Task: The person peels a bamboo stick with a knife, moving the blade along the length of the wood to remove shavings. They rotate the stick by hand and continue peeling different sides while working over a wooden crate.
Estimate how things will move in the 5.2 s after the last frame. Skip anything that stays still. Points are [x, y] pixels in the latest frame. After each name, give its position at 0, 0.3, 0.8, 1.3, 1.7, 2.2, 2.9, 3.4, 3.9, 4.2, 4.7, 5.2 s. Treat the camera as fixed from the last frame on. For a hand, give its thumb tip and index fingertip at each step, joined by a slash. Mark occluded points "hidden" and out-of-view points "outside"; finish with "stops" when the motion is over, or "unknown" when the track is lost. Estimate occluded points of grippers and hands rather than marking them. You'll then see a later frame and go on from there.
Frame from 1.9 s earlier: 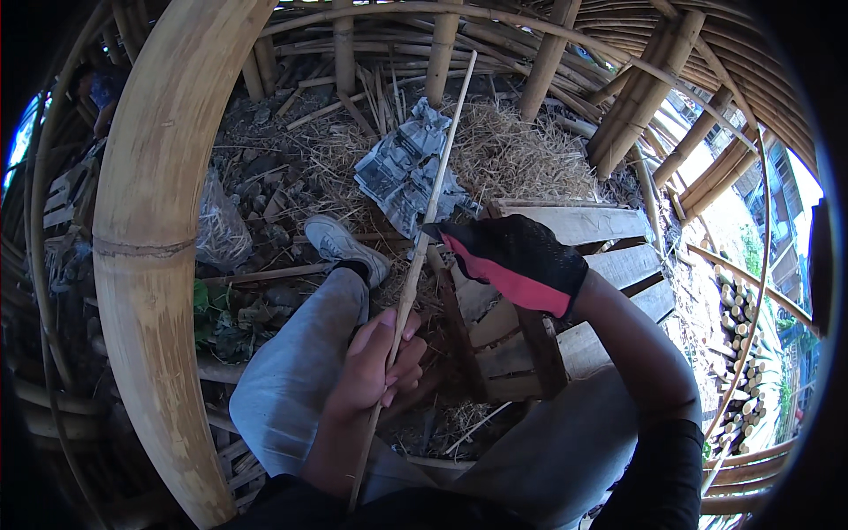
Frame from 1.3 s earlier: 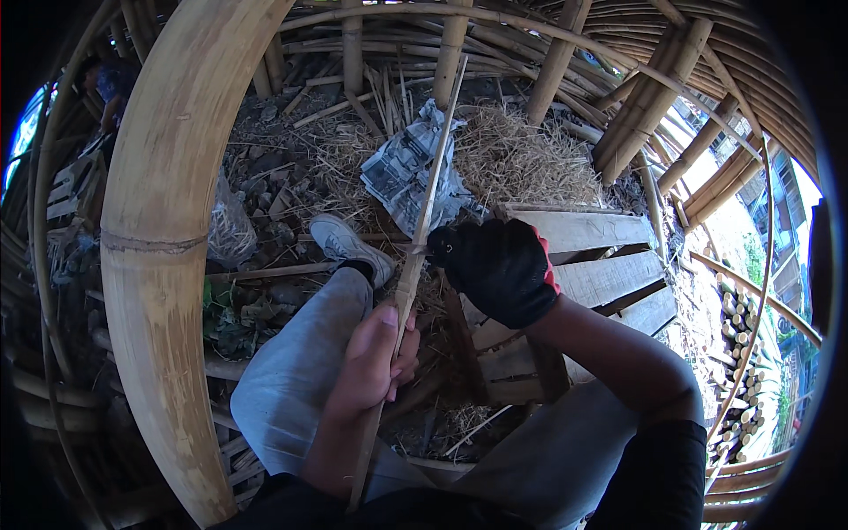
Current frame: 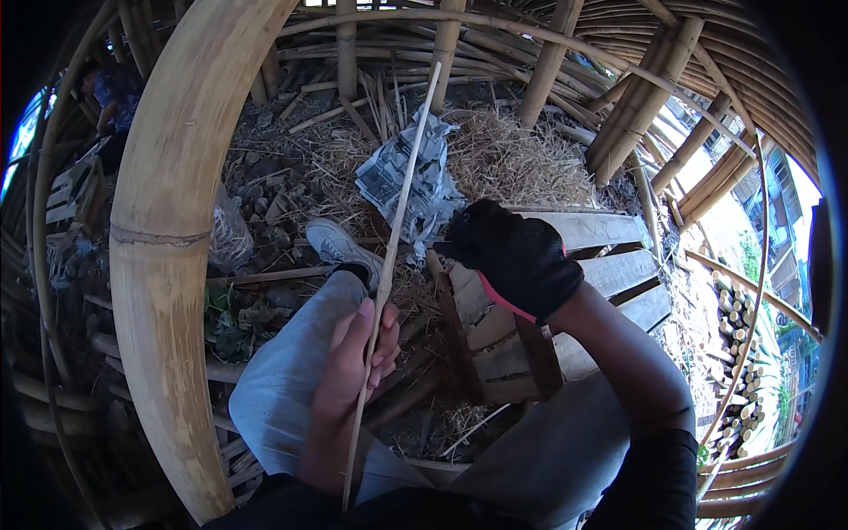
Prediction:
thin bamboo strip: [386, 281] [398, 278] [403, 294] [403, 295] [444, 302] [431, 297] [431, 290] [449, 288] [428, 283] [420, 281] [428, 284] [425, 287]
small knife: [444, 240] [445, 217] [406, 251] [406, 241] [548, 140] [450, 233] [548, 136] [479, 148] [429, 232] [434, 199] [453, 171] [429, 209]
left hand: [368, 297]/[393, 317] [383, 298]/[412, 312] [397, 308]/[419, 320] [402, 308]/[416, 321] [431, 331]/[445, 346] [430, 326]/[432, 339] [421, 325]/[431, 340] [431, 322]/[439, 337] [407, 314]/[428, 326] [399, 317]/[418, 334] stops
right hand: [464, 246]/[457, 230] [470, 249]/[461, 227] [437, 258]/[430, 245] [435, 235]/[435, 231] [548, 151]/[550, 154] [478, 236]/[476, 229] [556, 137]/[558, 132] [497, 169]/[496, 179] [451, 225]/[438, 201] [459, 231]/[438, 200] [465, 212]/[449, 182] [471, 222]/[448, 185]

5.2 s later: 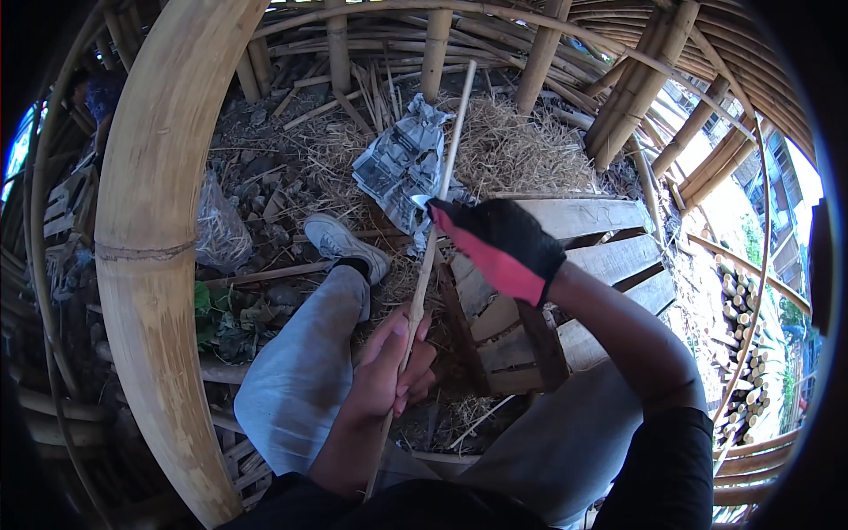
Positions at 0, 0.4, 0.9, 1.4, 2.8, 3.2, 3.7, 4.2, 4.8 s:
thin bamboo strip: [423, 282] [420, 283] [414, 274] [406, 283] [392, 276] [393, 276] [408, 275] stops
small knife: [424, 201] [440, 183] [427, 196] [398, 257] [402, 306] [387, 314] [416, 218] [407, 253] [400, 252]
left hand: [394, 313]/[420, 336] [396, 310]/[418, 332] [391, 308]/[414, 330] [387, 305]/[414, 325] [395, 313]/[407, 315] [398, 307]/[407, 315] [385, 307]/[416, 316] stops
right hand: [468, 213]/[443, 176] [460, 216]/[441, 193] [453, 237]/[425, 204] [442, 284]/[401, 245] [427, 328]/[437, 322] [419, 323]/[430, 320] [448, 237]/[438, 227] [442, 264]/[431, 243] [436, 261]/[422, 240]

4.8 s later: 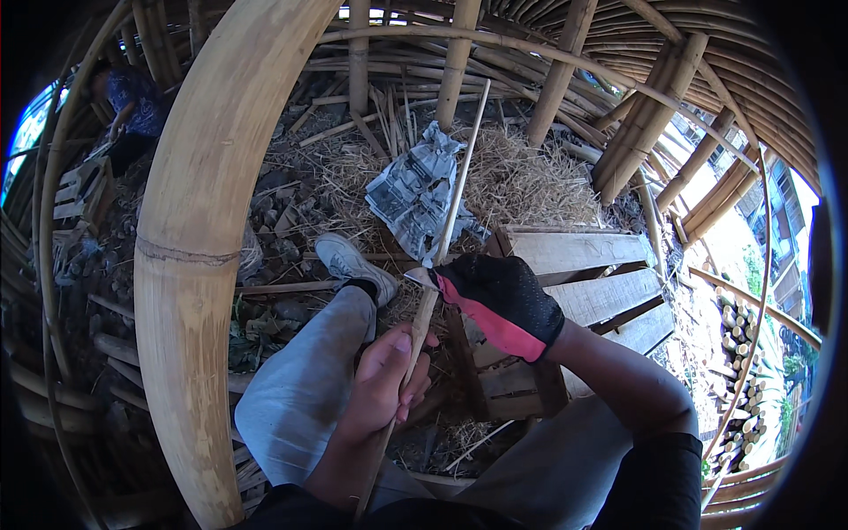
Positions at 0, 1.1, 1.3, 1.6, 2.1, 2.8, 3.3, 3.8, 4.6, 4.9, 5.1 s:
thin bamboo strip: [427, 305] [420, 322] [424, 321] [423, 313] [421, 300] [423, 305] [427, 308] [422, 313] [427, 317] stops
small knife: [420, 277] [424, 281] [424, 279] [420, 279] [433, 270] [422, 275] [421, 287] [413, 290] [420, 285] [432, 293] [428, 290]
right hand: [453, 287]/[441, 267] [437, 321]/[407, 287] [434, 319]/[409, 286] [430, 282]/[449, 321] [453, 282]/[446, 285] [458, 290]/[447, 279] [461, 298]/[449, 277] [450, 314]/[426, 288] [433, 308]/[428, 310] [442, 286]/[453, 326] [436, 292]/[445, 318]

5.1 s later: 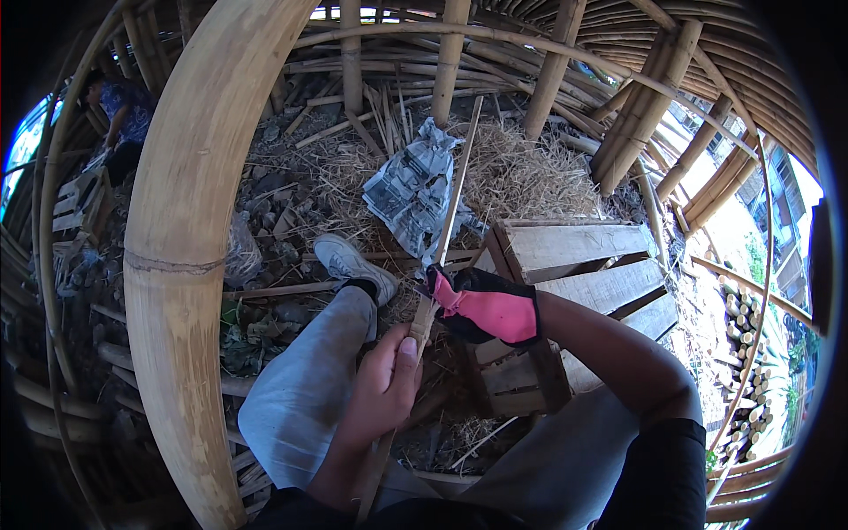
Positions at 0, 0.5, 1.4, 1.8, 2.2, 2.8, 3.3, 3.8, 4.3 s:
thin bamboo strip: [425, 314] [427, 320] [422, 305] [413, 294] [415, 306] [430, 320] [437, 319] [425, 309] [425, 319]
small knife: [423, 289] [419, 278] [434, 276] [426, 261] [408, 286] [412, 283] [433, 302] [421, 289] [425, 300]
left hand: [418, 339]/[431, 342] [416, 343]/[427, 345] [410, 330]/[425, 336] [393, 322]/[421, 334] [399, 324]/[427, 336] [418, 337]/[433, 341] [427, 345]/[434, 348] [420, 331]/[432, 336] [412, 339]/[433, 346]
right hand: [431, 290]/[442, 316] [433, 317]/[439, 317] [452, 289]/[459, 311] [453, 284]/[443, 276] [451, 311]/[430, 285] [435, 316]/[424, 295] [443, 290]/[453, 327] [430, 293]/[437, 300] [430, 311]/[429, 329]

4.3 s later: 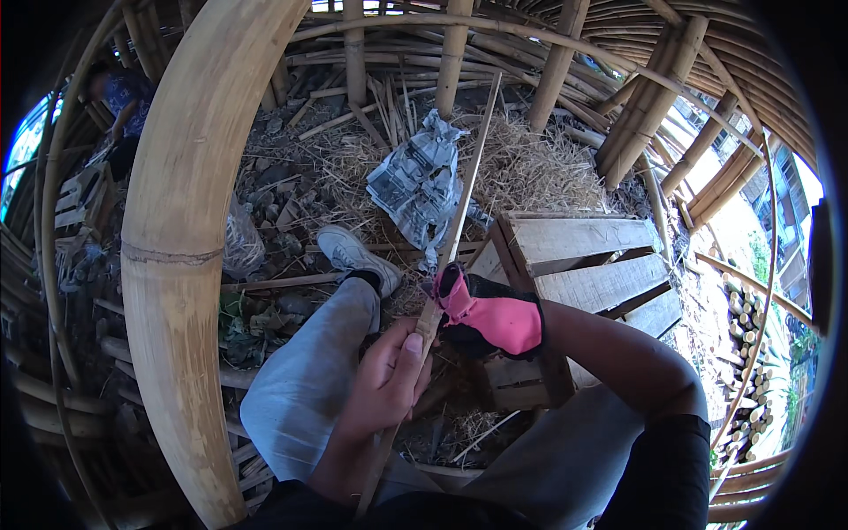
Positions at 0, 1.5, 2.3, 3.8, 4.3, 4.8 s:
thin bamboo strip: [431, 311] [411, 286] [400, 292] [409, 287] stops
small knife: [431, 291] [417, 299] [407, 313] [422, 241] [433, 236] [433, 242]
left hand: [416, 331]/[438, 339] [393, 316]/[418, 328] [382, 313]/[407, 330] [390, 309]/[420, 322] stops
right hand: [435, 303]/[434, 321] [444, 306]/[427, 300] [424, 319]/[427, 317] [446, 283]/[418, 244] [446, 259]/[440, 248] [455, 259]/[449, 244]

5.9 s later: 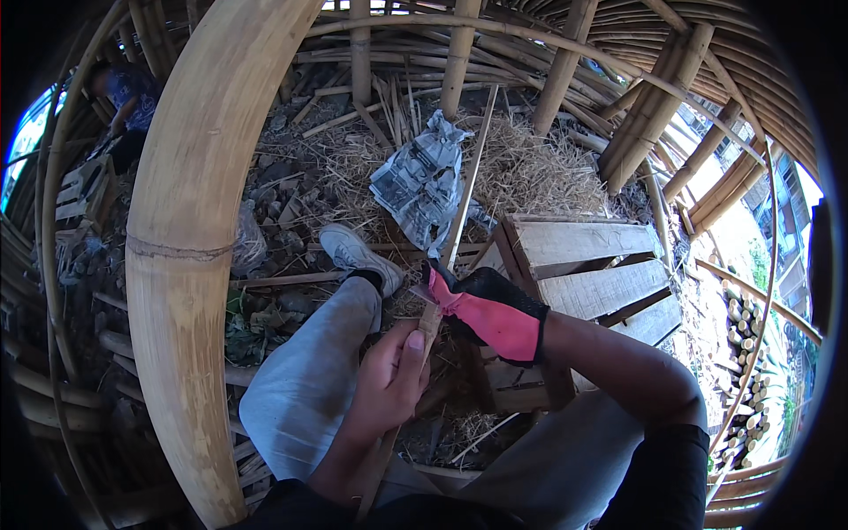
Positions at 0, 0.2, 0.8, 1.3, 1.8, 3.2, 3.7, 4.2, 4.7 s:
thin bamboo strip: [432, 314] [431, 315] [418, 299] [427, 314] [428, 306] [417, 315] [413, 327] [403, 307] [400, 313]
small knife: [423, 293] [425, 295] [415, 270] [410, 278] [430, 293] hidden [411, 285] [396, 349] hidden
left hand: [420, 331]/[437, 337] [421, 333]/[436, 337] [408, 313]/[427, 319] [419, 324]/[430, 327] [420, 327]/[427, 327] [410, 319]/[418, 334] [390, 308]/[417, 312] [390, 289]/[427, 294] [392, 285]/[411, 318]
right hand: [442, 319]/[438, 316] [441, 290]/[450, 326] [429, 280]/[434, 294] [440, 299]/[417, 259] [438, 292]/[424, 276] [429, 314]/[400, 272] [425, 316]/[396, 281] [396, 377]/[419, 325] [393, 370]/[407, 325]

